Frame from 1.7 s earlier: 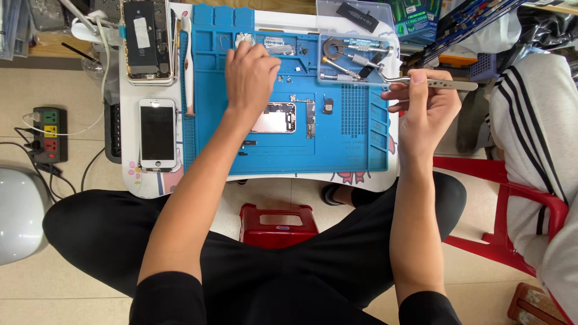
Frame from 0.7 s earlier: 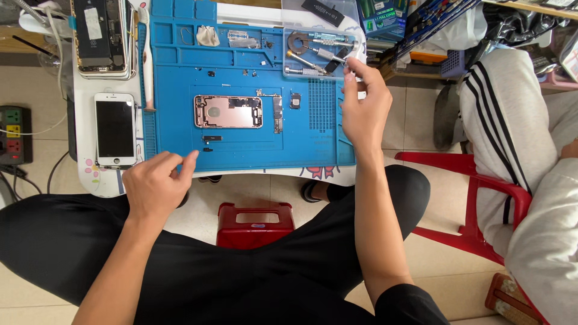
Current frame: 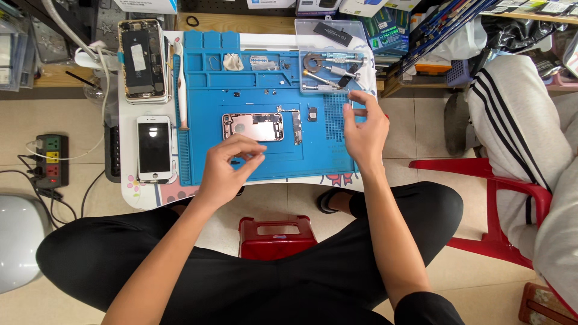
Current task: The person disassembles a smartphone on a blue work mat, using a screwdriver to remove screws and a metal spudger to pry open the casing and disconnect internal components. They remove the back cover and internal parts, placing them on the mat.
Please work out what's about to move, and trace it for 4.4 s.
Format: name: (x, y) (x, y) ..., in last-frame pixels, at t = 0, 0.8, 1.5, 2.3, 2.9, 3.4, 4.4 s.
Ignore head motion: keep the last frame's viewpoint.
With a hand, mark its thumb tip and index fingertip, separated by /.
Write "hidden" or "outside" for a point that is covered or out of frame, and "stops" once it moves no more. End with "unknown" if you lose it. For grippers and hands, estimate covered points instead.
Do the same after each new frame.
rose gold phone housing: (253, 126) (253, 126) (253, 126) (253, 126) (251, 125) (253, 127) (251, 114)
left hand: (264, 157)/(266, 148) (271, 136)/(274, 138) (265, 146)/(261, 147) (248, 134)/(258, 127) (229, 129)/(222, 116) (226, 132)/(222, 129) (238, 124)/(239, 116)
right hand: (347, 105)/(351, 92) (316, 136)/(298, 110) (268, 163)/(271, 123) (308, 117)/(348, 64) (284, 137)/(283, 130) (292, 144)/(281, 139) (341, 73)/(341, 71)

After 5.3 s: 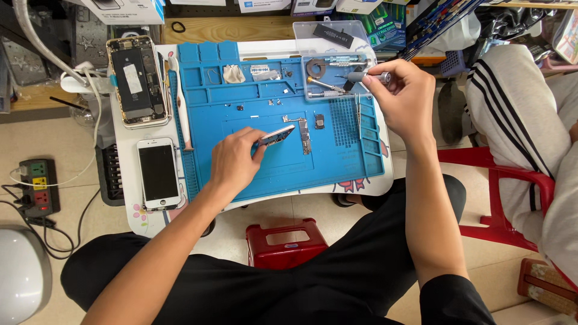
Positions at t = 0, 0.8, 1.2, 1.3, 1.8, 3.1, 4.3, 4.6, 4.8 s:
rose gold phone housing: (275, 136) (279, 123) (279, 117) (277, 117) (276, 117) (278, 114) stops
silver precision screwdriver: (368, 78) (285, 143) (284, 134) (281, 130) (283, 126) (270, 135) stops
right hand: (365, 76)/(368, 75) (281, 141)/(285, 142) (280, 134)/(282, 134) (279, 129)/(280, 129) (281, 126)/(282, 126) (279, 130)/(279, 130) (274, 128)/(274, 131) (275, 131)/(274, 131) (272, 133)/(272, 130)

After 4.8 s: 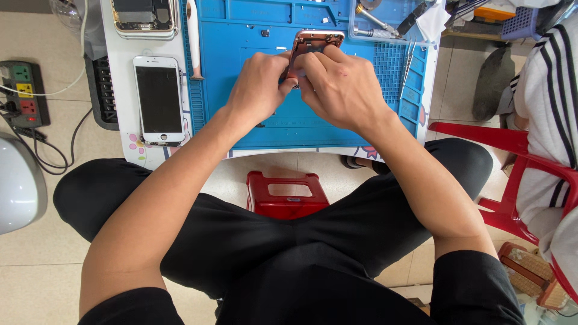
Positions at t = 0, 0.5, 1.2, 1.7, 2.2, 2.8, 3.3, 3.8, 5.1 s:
rose gold phone housing: (314, 48) (315, 46) (315, 60) (312, 62) (312, 60) (315, 59) (315, 60) stops
metal tweezers: (406, 70) (406, 70) (406, 70) (406, 70) (406, 70) (406, 82) (338, 91) (338, 99) (319, 97)
silver precision screwdriver: (301, 74) (301, 76) (357, 73) (424, 8) (401, 7) stops
right hand: (305, 73)/(307, 69) (312, 68)/(304, 67) (368, 62)/(360, 63) (431, 12)/(433, 4) (417, 12)/(417, 2) (415, 69)/(405, 62) (330, 97)/(329, 97) (322, 98)/(324, 99) (307, 92)/(311, 95)

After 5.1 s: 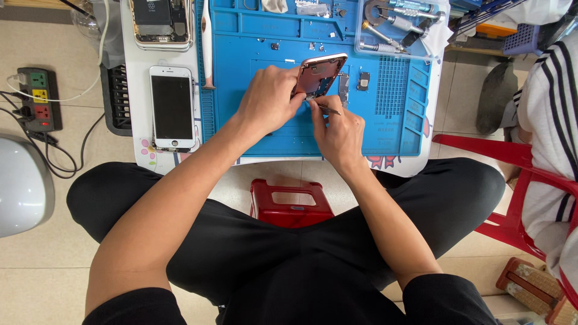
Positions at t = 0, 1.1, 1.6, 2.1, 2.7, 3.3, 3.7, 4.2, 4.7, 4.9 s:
metal tweezers: (323, 107) (327, 106) (325, 107) (325, 107) (327, 139) (322, 148) (321, 147) (321, 148) (329, 140) (325, 142)
left hand: (301, 84)/(294, 94) (303, 84)/(295, 93) (302, 84)/(294, 93) (300, 85)/(294, 94) (305, 92)/(304, 88) stops
right hand: (312, 103)/(316, 105) (315, 103)/(318, 104) (313, 103)/(316, 105) (314, 103)/(316, 105) (313, 140)/(311, 142) (306, 149)/(309, 146) (307, 148)/(309, 145) (307, 149)/(310, 146) (312, 143)/(313, 141) (310, 144)/(311, 143)

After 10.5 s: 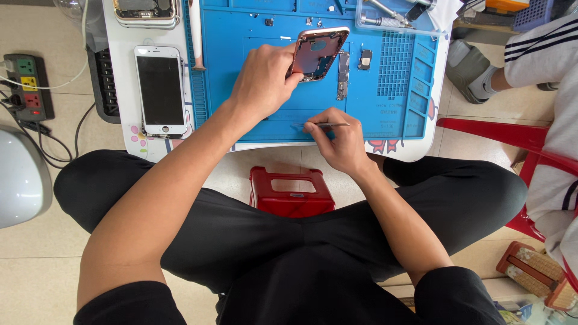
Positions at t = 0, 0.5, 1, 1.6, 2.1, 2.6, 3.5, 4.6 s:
metal tweezers: (323, 125) (320, 126) (332, 126) (331, 127) (324, 129) (327, 127) (401, 87) (400, 93)
right hand: (308, 124)/(309, 124) (305, 126)/(307, 125) (316, 124)/(317, 126) (315, 126)/(317, 127) (310, 129)/(311, 129) (312, 127)/(312, 128) (392, 102)/(399, 76) (430, 1)/outside

